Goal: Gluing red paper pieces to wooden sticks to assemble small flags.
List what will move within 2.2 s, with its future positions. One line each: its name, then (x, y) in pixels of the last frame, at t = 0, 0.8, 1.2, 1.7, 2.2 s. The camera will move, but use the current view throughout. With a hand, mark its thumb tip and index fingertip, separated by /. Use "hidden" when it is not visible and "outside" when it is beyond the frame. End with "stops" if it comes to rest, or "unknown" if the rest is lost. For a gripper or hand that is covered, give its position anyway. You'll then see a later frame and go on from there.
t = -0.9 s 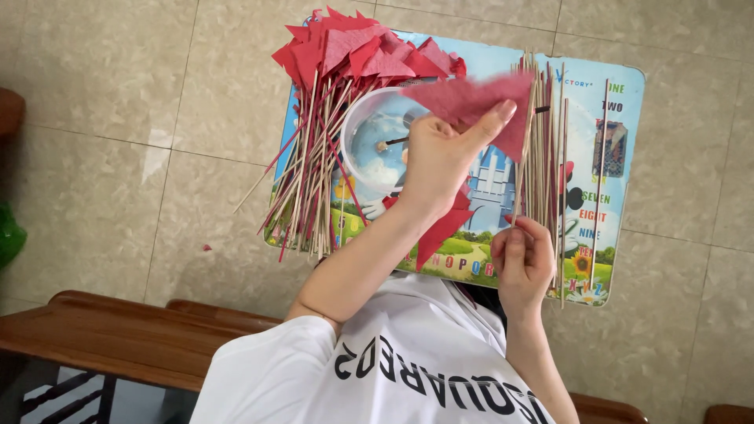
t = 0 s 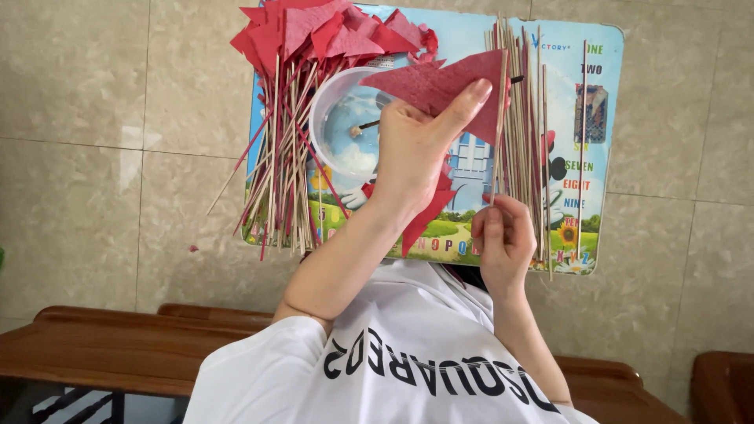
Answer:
red triangular paper piece: (448, 86) (445, 96) (446, 101) (433, 103) (445, 105)
thin wooden stick: (496, 159) (490, 166) (493, 163) (479, 167) (492, 166)
left hand: (482, 95)/(467, 128) (489, 110)/(488, 100) (489, 118)/(490, 101) (487, 107)/(480, 97) (483, 100)/(484, 83)
right hand: (493, 212)/(489, 202) (492, 211)/(492, 192) (494, 183)/(498, 151) (480, 185)/(485, 154) (491, 181)/(495, 152)

